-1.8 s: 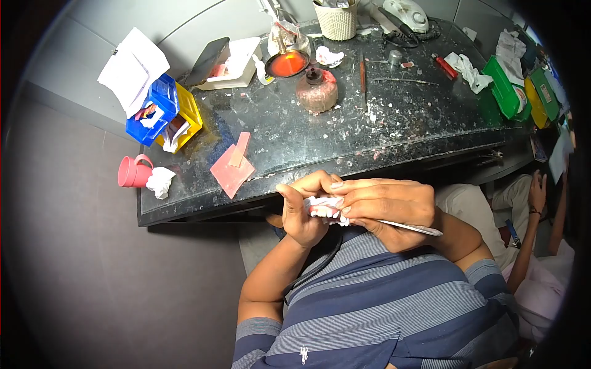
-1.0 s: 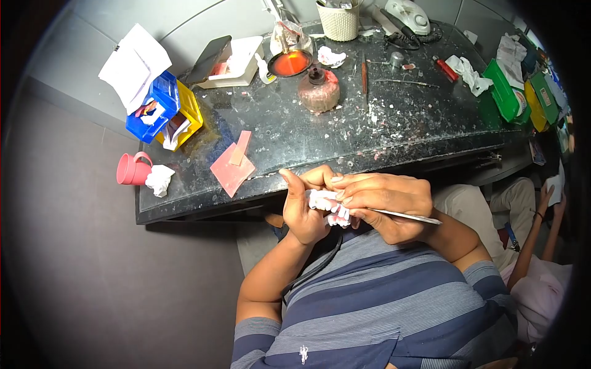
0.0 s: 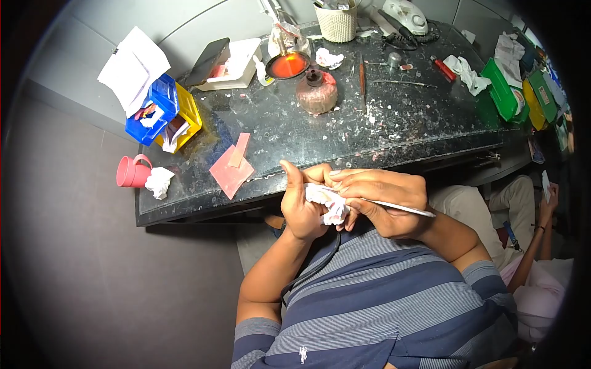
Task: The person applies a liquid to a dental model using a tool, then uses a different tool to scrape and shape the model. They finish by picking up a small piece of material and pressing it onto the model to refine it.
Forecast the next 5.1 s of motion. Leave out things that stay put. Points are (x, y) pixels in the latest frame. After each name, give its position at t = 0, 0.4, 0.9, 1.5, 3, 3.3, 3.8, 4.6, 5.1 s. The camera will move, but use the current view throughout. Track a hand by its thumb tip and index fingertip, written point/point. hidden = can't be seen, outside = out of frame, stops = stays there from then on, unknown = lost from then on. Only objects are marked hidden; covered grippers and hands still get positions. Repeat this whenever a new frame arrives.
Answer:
white dental model with pink wax: (329, 202) (328, 204) (327, 203) (328, 200) (335, 195) (328, 184) stops
flat metal wax knife: (380, 203) (383, 207) (380, 209) (382, 222) (409, 171) (413, 178) (388, 204) (393, 199) (389, 197)
left hand: (277, 161)/(335, 193) (274, 172)/(333, 192) (275, 171)/(333, 189) (286, 154)/(343, 189) (291, 167)/(350, 184) (351, 222)/(328, 151) (356, 227)/(320, 146) (348, 221)/(323, 147) (328, 233)/(325, 148)
right hand: (350, 203)/(346, 191) (348, 207)/(344, 196) (345, 207)/(341, 195) (352, 208)/(345, 191) (383, 165)/(377, 156) (384, 175)/(371, 159) (351, 203)/(348, 188) (357, 206)/(351, 192) (353, 201)/(348, 189)

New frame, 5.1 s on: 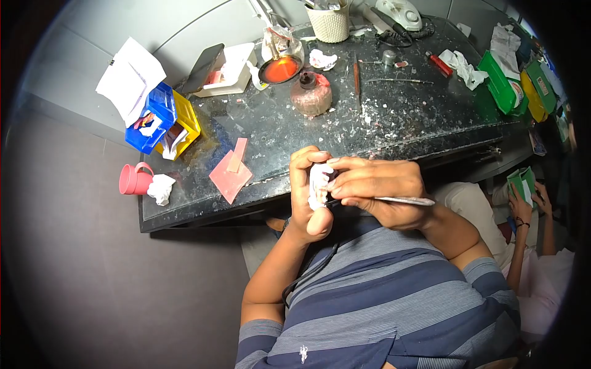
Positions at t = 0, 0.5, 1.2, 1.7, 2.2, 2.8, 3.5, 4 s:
white dental model with pink wax: (319, 185) (319, 186) (323, 188) (321, 187) (310, 184) (313, 190) (348, 193) (319, 184)
flat metal wax knife: (383, 198) (385, 199) (387, 192) (383, 203) (411, 122) (408, 109) (395, 120) (413, 109)
left hand: (323, 236)/(319, 151) (315, 239)/(318, 152) (343, 227)/(323, 154) (342, 229)/(320, 154) (247, 203)/(323, 168) (252, 193)/(332, 162) (379, 200)/(348, 140) (263, 159)/(331, 142)
right hand: (347, 203)/(342, 191) (347, 207)/(340, 195) (349, 201)/(344, 190) (347, 206)/(343, 195) (387, 124)/(377, 124) (393, 105)/(380, 115) (378, 118)/(370, 129) (395, 102)/(381, 113)

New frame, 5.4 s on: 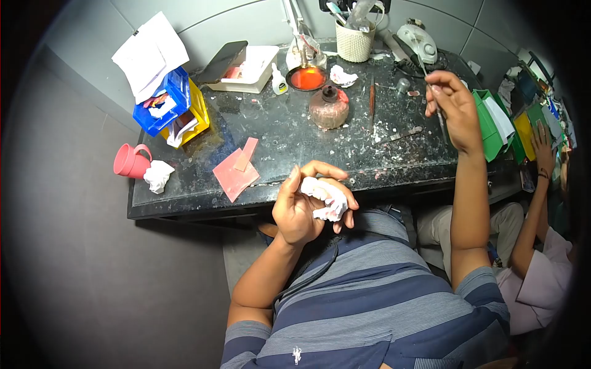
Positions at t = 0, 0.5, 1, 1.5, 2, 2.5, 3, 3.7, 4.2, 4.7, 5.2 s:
white dental model with pink wax: (326, 198) (337, 207) (340, 226) (340, 226) (340, 226) (339, 223) (339, 223) (342, 216) (343, 189) (362, 188) (357, 187)
thin double-ended metal wax carver: (435, 100) (435, 173) (415, 221) (411, 229) (411, 227) (420, 232) (430, 237) (437, 229) (456, 141) (437, 200) (434, 198)
left hand: (286, 165)/(342, 176) (314, 166)/(355, 192) (333, 184)/(351, 215) (335, 187)/(346, 218) (335, 186)/(344, 218) (332, 183)/(347, 208) (330, 182)/(350, 201) (324, 174)/(349, 193) (308, 168)/(343, 173) (371, 211)/(345, 171) (369, 208)/(336, 173)
right hand: (435, 89)/(428, 77) (436, 163)/(405, 155) (374, 228)/(371, 214) (371, 226)/(367, 218) (371, 224)/(367, 215) (372, 228)/(370, 219) (382, 234)/(377, 221) (387, 233)/(383, 222) (431, 143)/(424, 145) (404, 191)/(400, 180) (398, 194)/(395, 178)

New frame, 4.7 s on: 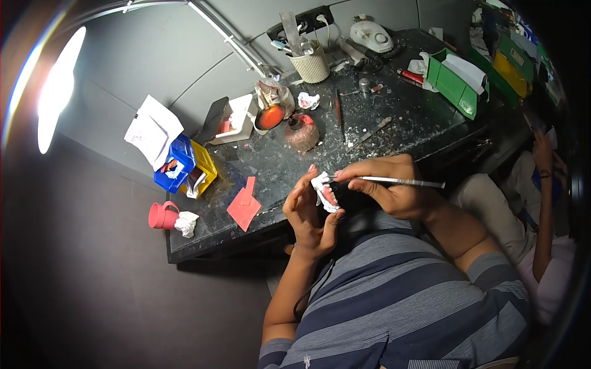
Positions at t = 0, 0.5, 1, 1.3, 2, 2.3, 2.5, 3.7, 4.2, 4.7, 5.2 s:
white dental model with pink wax: (325, 192) (322, 193) (310, 196) (310, 197) (314, 193) (311, 193) (311, 192) (259, 166) (271, 166) stops
thin double-ended metal wax carver: (388, 180) (381, 180) (368, 204) (369, 204) (366, 201) (366, 200) (365, 200) (345, 77) (316, 77) (322, 84) (319, 89)
left hand: (344, 209)/(302, 183) (343, 208)/(297, 187) (331, 198)/(293, 202) (328, 198)/(295, 204) (331, 199)/(292, 195) (331, 199)/(293, 196) (330, 198)/(294, 195) (282, 170)/(241, 165) (292, 172)/(254, 155) stops
right hand: (354, 183)/(348, 175) (348, 187)/(340, 175) (337, 200)/(328, 192) (337, 201)/(329, 192) (339, 197)/(330, 188) (338, 196)/(329, 189) (337, 196)/(327, 189) (321, 90)/(320, 95) (302, 81)/(300, 84) (313, 84)/(314, 84) (313, 87)/(313, 87)

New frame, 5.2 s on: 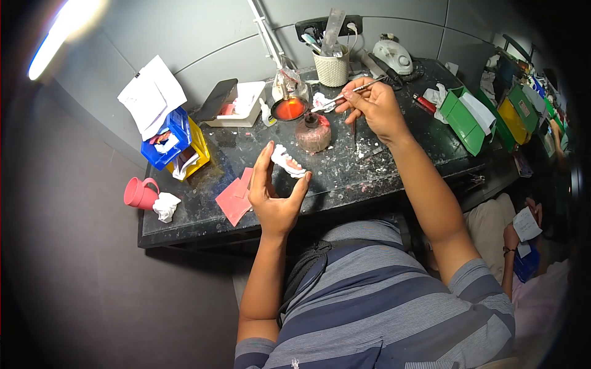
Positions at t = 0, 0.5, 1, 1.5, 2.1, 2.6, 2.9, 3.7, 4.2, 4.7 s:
white dental model with pink wax: (288, 161) (291, 164) (290, 165) (291, 167) (291, 167) (291, 167) (291, 167) (291, 167) (290, 168) (287, 179)
thin double-ended metal wax carver: (349, 93) (340, 94) (333, 120) (331, 129) (332, 105) (333, 107) (331, 127) (331, 128) (332, 124) (349, 94)
left hand: (306, 175)/(272, 144) (308, 178)/(274, 145) (309, 180)/(276, 150) (309, 180)/(279, 150) (309, 179)/(280, 150) (308, 180)/(280, 148) (308, 180)/(282, 148) (308, 180)/(282, 149) (308, 180)/(282, 149) (294, 197)/(284, 155)
right hand: (345, 90)/(343, 90) (333, 96)/(330, 93) (334, 119)/(328, 119) (328, 132)/(324, 132) (333, 107)/(330, 107) (335, 104)/(331, 104) (327, 130)/(323, 130) (328, 131)/(324, 131) (333, 123)/(328, 124) (342, 96)/(338, 95)

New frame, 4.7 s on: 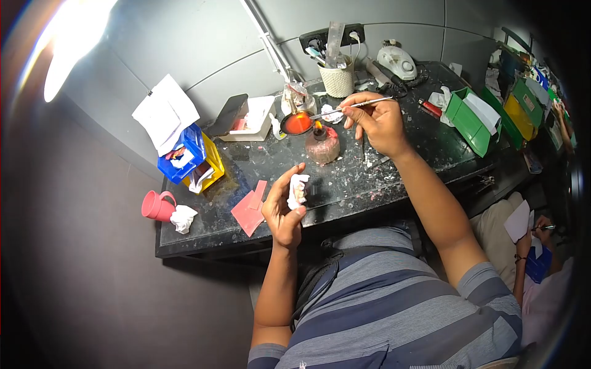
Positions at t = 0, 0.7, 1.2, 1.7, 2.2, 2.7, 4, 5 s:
white dental model with pink wax: (297, 191) (286, 193) (286, 192) (287, 193) (287, 193) (286, 194) (289, 203) (288, 203)
thin double-ended metal wax carver: (353, 106) (351, 112) (334, 133) (323, 156) (321, 157) (327, 154) (315, 167) (316, 166)
left hand: (304, 207)/(294, 168) (268, 205)/(292, 172) (266, 201)/(294, 175) (266, 199)/(293, 175) (268, 199)/(294, 176) (266, 199)/(290, 174) (265, 188)/(286, 187) (265, 188)/(286, 188)
right hand: (346, 109)/(342, 108) (341, 117)/(336, 114) (335, 134)/(329, 133) (319, 159)/(315, 161) (318, 161)/(314, 161) (325, 155)/(320, 156) (315, 169)/(309, 168) (316, 168)/(311, 167)

